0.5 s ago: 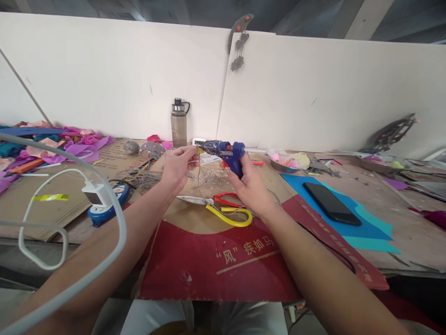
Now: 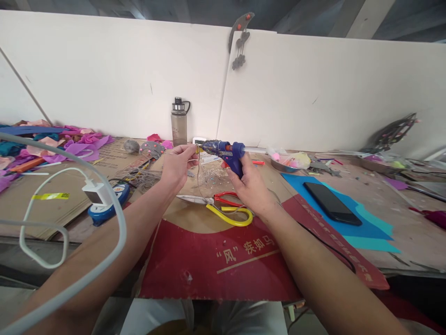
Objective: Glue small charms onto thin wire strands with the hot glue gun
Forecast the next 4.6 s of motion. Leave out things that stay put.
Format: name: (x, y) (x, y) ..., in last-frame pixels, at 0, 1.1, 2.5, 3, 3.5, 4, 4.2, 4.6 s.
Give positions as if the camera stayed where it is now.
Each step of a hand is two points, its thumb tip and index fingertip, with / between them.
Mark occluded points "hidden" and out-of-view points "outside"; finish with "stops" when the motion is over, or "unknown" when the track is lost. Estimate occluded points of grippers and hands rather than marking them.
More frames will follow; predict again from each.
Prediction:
small yellow charm on a thin strand: (199, 150) (197, 150) (204, 153) (215, 159) stops
left hand: (199, 145)/(197, 148) (197, 145)/(195, 147) (204, 150)/(203, 152) (213, 158)/(212, 160) (217, 159)/(215, 160) stops

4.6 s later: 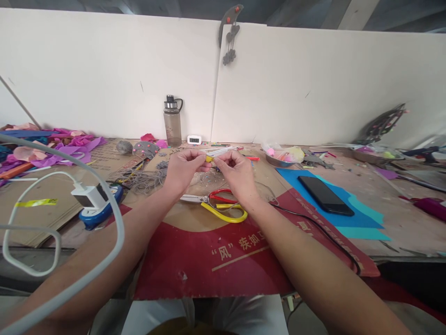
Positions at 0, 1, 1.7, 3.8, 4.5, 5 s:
blue hot glue gun: hidden hidden hidden (231, 170) (241, 147) (230, 147)
small yellow charm on a thin strand: (208, 159) (214, 160) (215, 165) (178, 129) (196, 147) (191, 144)
left hand: (209, 154)/(207, 156) (213, 157)/(212, 159) (218, 162)/(216, 165) (178, 128)/(178, 132) (196, 144)/(195, 147) (191, 142)/(190, 144)
right hand: (216, 158)/(219, 162) (219, 159)/(217, 161) (219, 163)/(216, 165) (232, 173)/(242, 181) (239, 155)/(239, 155) (227, 162)/(223, 154)

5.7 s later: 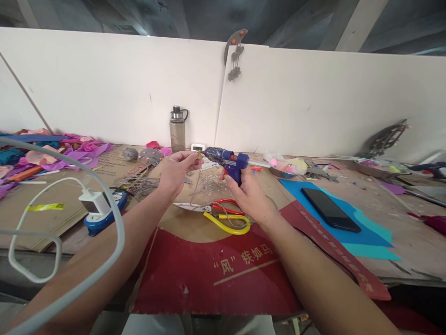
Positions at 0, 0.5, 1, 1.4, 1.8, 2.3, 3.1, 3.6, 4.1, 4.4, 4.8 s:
blue hot glue gun: (230, 161) (231, 160) (230, 160) (230, 160) (229, 161) (230, 161) (234, 159) (232, 173) hidden hidden hidden
small yellow charm on a thin strand: (199, 156) (198, 155) (198, 155) (197, 154) (197, 154) (197, 153) (198, 156) (204, 160) (209, 168) (215, 170) (217, 171)
left hand: (200, 153)/(198, 156) (199, 153)/(198, 156) (198, 152)/(197, 155) (197, 152)/(197, 155) (197, 151)/(196, 155) (197, 151)/(196, 155) (199, 153)/(198, 156) (204, 157)/(202, 160) (205, 167)/(208, 166) (216, 169)/(212, 170) (218, 169)/(217, 169)
right hand: (227, 175)/(225, 168) (227, 175)/(225, 165) (226, 175)/(225, 167) (226, 176)/(226, 167) (225, 176)/(225, 168) (226, 176)/(225, 169) (228, 172)/(228, 166) (228, 178)/(235, 181) (210, 171)/(217, 168) (222, 168)/(222, 170) (224, 166)/(224, 170)

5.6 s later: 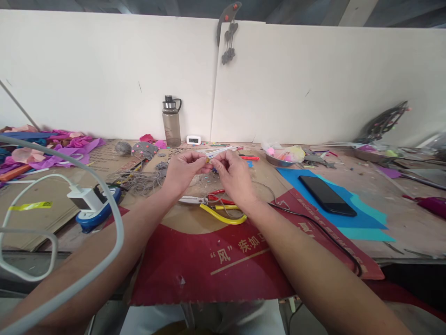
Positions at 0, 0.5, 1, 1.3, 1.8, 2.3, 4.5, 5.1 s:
small yellow charm on a thin strand: (209, 161) (210, 161) (213, 164) (210, 166) (210, 167) (213, 168) (115, 105) (122, 109)
left hand: (210, 158)/(207, 160) (212, 159)/(209, 161) (216, 162)/(213, 164) (209, 160)/(208, 163) (210, 163)/(209, 164) (217, 164)/(215, 168) (115, 106)/(123, 105) (121, 110)/(136, 110)
right hand: (215, 160)/(216, 165) (215, 160)/(214, 163) (217, 162)/(218, 167) (216, 162)/(216, 165) (215, 163)/(215, 166) (218, 165)/(218, 169) (213, 170)/(206, 160) (211, 203)/(224, 227)

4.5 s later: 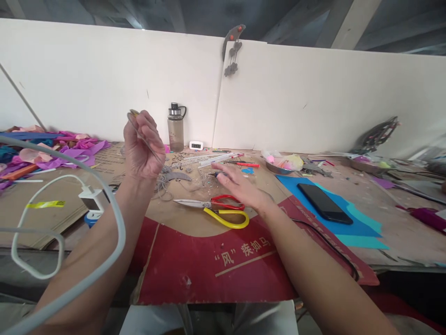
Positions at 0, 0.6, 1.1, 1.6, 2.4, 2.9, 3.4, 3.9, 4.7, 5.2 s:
blue hot glue gun: (217, 174) (217, 174) (229, 177) (241, 152) (229, 156) (226, 158) (224, 158) (225, 159) (224, 159) (231, 155)
small yellow charm on a thin strand: (133, 114) (137, 117) (196, 145) (194, 150) (196, 153) (197, 152) (195, 152) (195, 152) (196, 152) (191, 148)
left hand: (132, 114)/(140, 114) (137, 118)/(149, 117) (191, 138)/(191, 143) (193, 145)/(191, 149) (195, 149)/(195, 152) (196, 148)/(195, 152) (195, 148)/(194, 152) (195, 148)/(195, 151) (196, 148)/(195, 152) (189, 144)/(189, 147)
right hand: (218, 175)/(210, 165) (217, 206)/(228, 230) (230, 181)/(233, 182) (239, 161)/(239, 160) (226, 171)/(225, 162) (224, 173)/(224, 160) (222, 173)/(223, 165) (222, 173)/(224, 163) (222, 173)/(223, 164) (227, 169)/(227, 162)

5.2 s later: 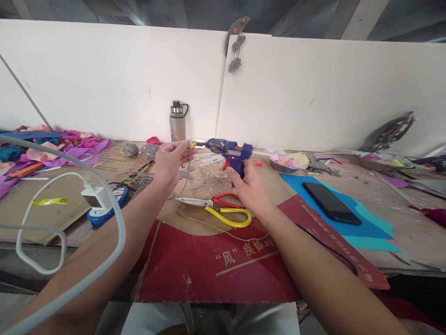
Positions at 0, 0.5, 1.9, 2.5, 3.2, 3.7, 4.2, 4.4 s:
blue hot glue gun: (233, 153) hidden hidden hidden hidden hidden (245, 171) hidden
small yellow charm on a thin strand: (192, 145) (204, 154) (214, 163) (216, 164) (222, 166) (222, 169) (206, 160) (192, 152)
left hand: (191, 142)/(190, 145) (201, 151)/(202, 153) (213, 161)/(212, 162) (217, 161)/(215, 163) (221, 160)/(223, 166) (222, 166)/(221, 169) (207, 158)/(204, 159) (194, 149)/(190, 152)

